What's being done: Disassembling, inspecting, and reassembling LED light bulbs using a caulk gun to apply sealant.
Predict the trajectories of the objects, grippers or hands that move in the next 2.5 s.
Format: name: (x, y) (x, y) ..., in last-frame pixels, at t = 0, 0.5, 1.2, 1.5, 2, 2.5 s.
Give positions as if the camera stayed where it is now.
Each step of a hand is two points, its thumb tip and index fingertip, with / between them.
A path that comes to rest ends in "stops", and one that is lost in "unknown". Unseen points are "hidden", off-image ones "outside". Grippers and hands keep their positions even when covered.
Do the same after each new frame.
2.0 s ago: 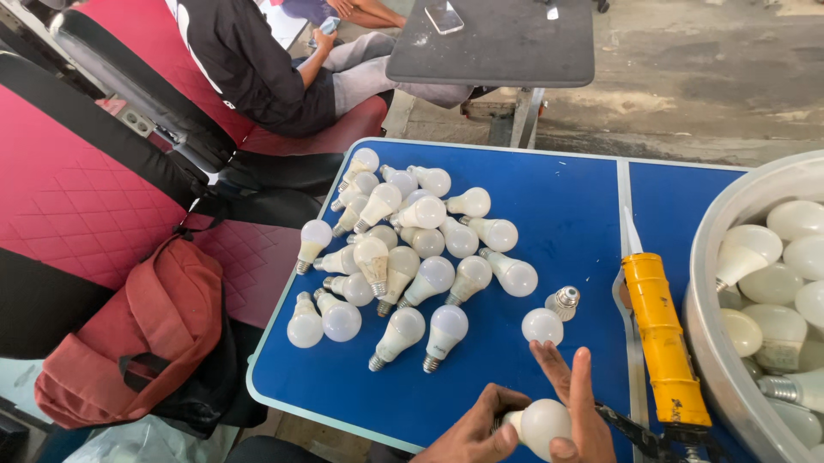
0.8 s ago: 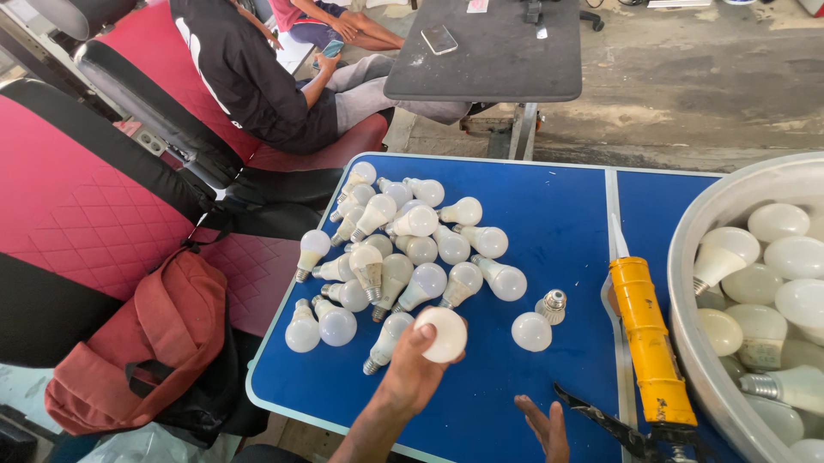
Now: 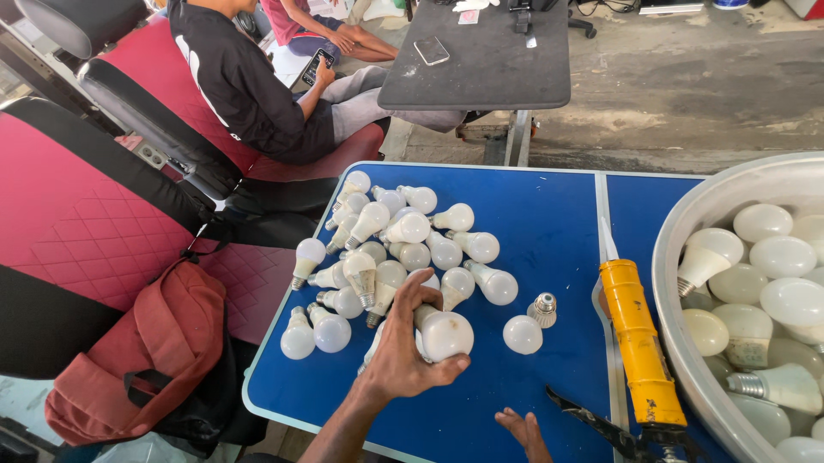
white LED bulb with a brownish spot: (444, 334) (384, 293) (319, 249) (389, 245) (412, 246) (410, 247)
left hand: (465, 357)/(431, 272) (398, 306)/(369, 242) (335, 253)/(301, 209) (409, 257)/(376, 197) (430, 260)/(408, 199) (428, 261)/(409, 200)
right hand: outside/(524, 409) outside/(530, 412) (516, 460)/(539, 407) (525, 446)/(526, 416) outside/(537, 416) (521, 447)/(513, 415)

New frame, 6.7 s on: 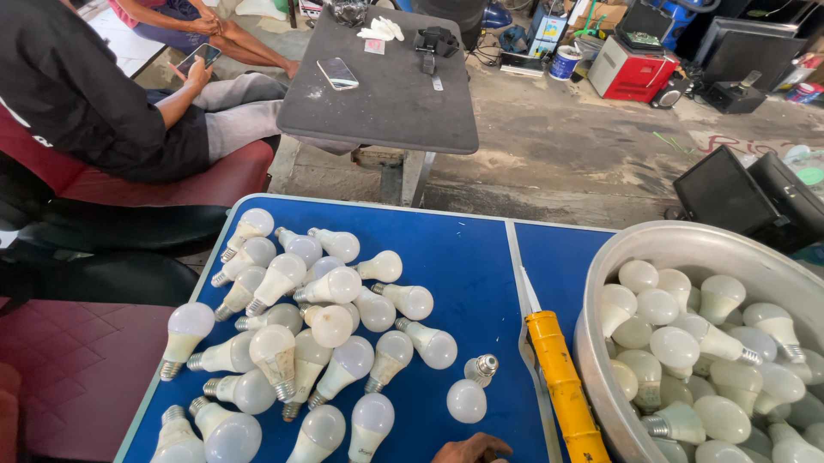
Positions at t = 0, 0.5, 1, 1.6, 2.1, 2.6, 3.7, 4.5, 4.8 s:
left hand: (513, 462)/(507, 449) (512, 453)/(507, 448) (512, 453)/(507, 450) (497, 445)/(512, 447) (487, 445)/(499, 443) (488, 445)/(500, 438) (460, 432)/(470, 426) (469, 439)/(481, 437) (479, 454)/(491, 447)

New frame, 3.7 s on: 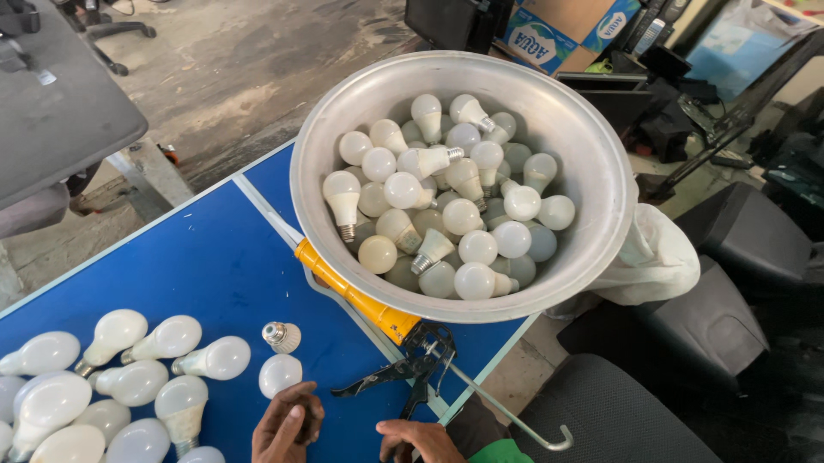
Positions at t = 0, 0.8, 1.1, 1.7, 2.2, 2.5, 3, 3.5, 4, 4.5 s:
white LED bulb: (425, 161) (425, 161) (425, 161) (407, 167) (414, 167) (422, 159) (438, 148) (436, 144) (419, 132) (424, 166)
left hand: (299, 401)/(312, 383) (304, 402)/(321, 385) (308, 411)/(323, 392) (311, 405)/(328, 390) (309, 407)/(326, 393) (311, 408)/(327, 394) (311, 410)/(328, 396) (316, 407)/(333, 392) (316, 407)/(327, 390) (312, 409)/(325, 390)
right hand: outside/(384, 420) (445, 422)/(442, 391) (428, 207)/(431, 141) (381, 174)/(408, 128) (391, 175)/(405, 133) (401, 163)/(411, 125) (409, 153)/(429, 115) (416, 143)/(431, 108) (411, 84)/(380, 115) (406, 147)/(441, 125)

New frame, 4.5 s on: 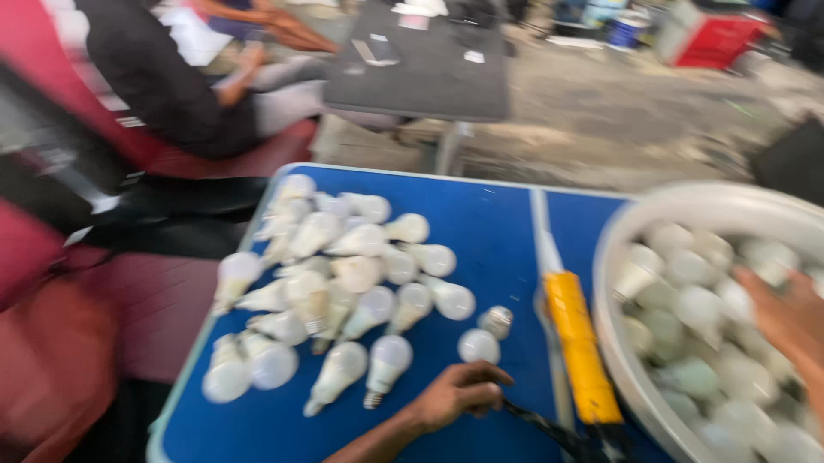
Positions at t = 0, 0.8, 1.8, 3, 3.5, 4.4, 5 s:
white LED bulb: (736, 298) outside outside stops
LED bulb base with circuit board: hidden hidden hidden (506, 430) (444, 401) (432, 413) (430, 419)
white bulb diffuser dome: hidden hidden hidden (613, 423) (492, 432) (451, 400) (451, 400)
left hand: (500, 387)/(511, 383) (492, 381)/(506, 381) (501, 385)/(515, 387) (509, 454)/(508, 392) (451, 426)/(441, 372) (438, 436)/(430, 385) (434, 437)/(430, 393)
right hand: (741, 272)/(791, 279) outside (747, 325)/(768, 268) (593, 453)/(643, 375) (488, 439)/(515, 393) (508, 437)/(539, 400) (542, 301)/(559, 270)

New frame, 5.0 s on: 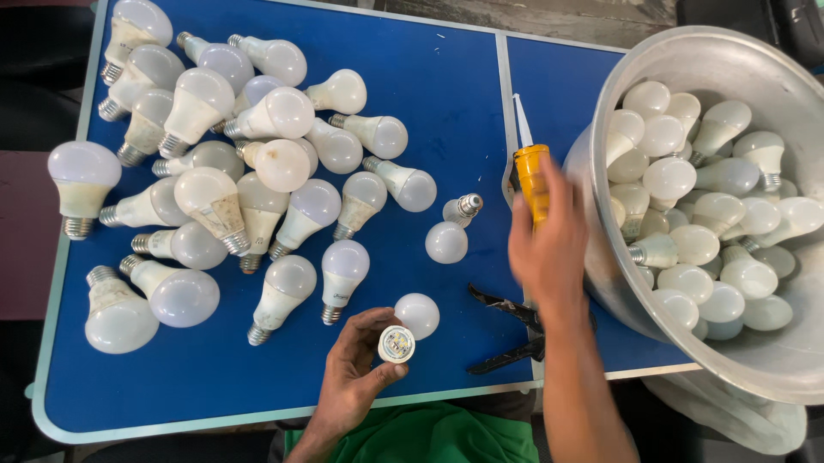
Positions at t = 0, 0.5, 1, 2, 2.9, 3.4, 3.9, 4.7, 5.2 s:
LED bulb base with circuit board: (397, 343) (391, 346) (389, 346) (436, 355) (472, 379) (423, 335) (366, 306) (354, 312) (359, 328)
left hand: (405, 363)/(391, 314) (399, 360)/(392, 314) (396, 361)/(393, 315) (449, 392)/(424, 336) (486, 415)/(456, 359) (440, 362)/(403, 325) (382, 332)/(347, 291) (368, 334)/(339, 296) (370, 347)/(350, 309)
right hand: (520, 197)/(543, 157) (524, 102)/(517, 105) (521, 108)/(503, 94) (454, 387)/(468, 349) (506, 406)/(506, 360) (521, 390)/(522, 351) (475, 330)/(484, 293) (482, 329)/(482, 305) (492, 232)/(523, 193)

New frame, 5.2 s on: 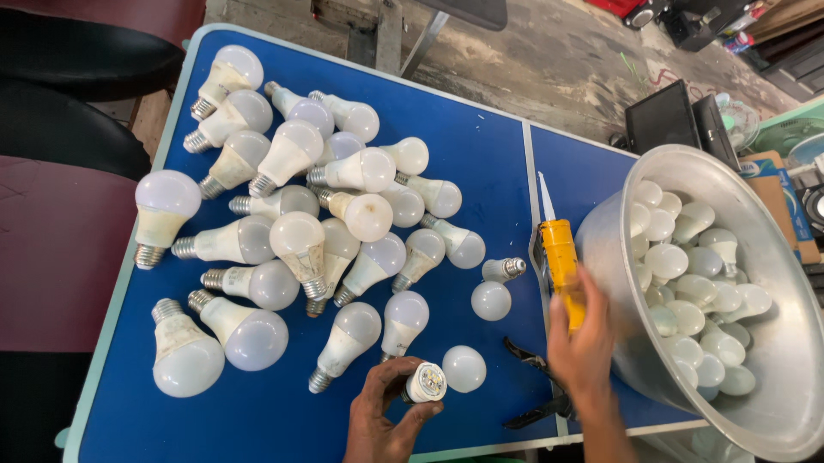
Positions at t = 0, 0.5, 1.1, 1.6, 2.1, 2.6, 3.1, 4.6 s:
LED bulb base with circuit board: (426, 382) (426, 380) (427, 381) (475, 373) (562, 412) (587, 407) (579, 406) (483, 345)
left hand: (439, 402)/(416, 362) (441, 399)/(416, 358) (443, 398)/(418, 357) (494, 396)/(456, 364) (594, 440)/(549, 406) (615, 441)/(573, 404) (588, 425)/(568, 414) (496, 365)/(464, 353)
right hand: (556, 299)/(582, 268) (551, 179)/(545, 175) (553, 181)/(537, 165) (575, 376)/(571, 335) (565, 443)/(599, 408) (579, 445)/(616, 414) (583, 444)/(615, 422) (516, 398)/(538, 351)

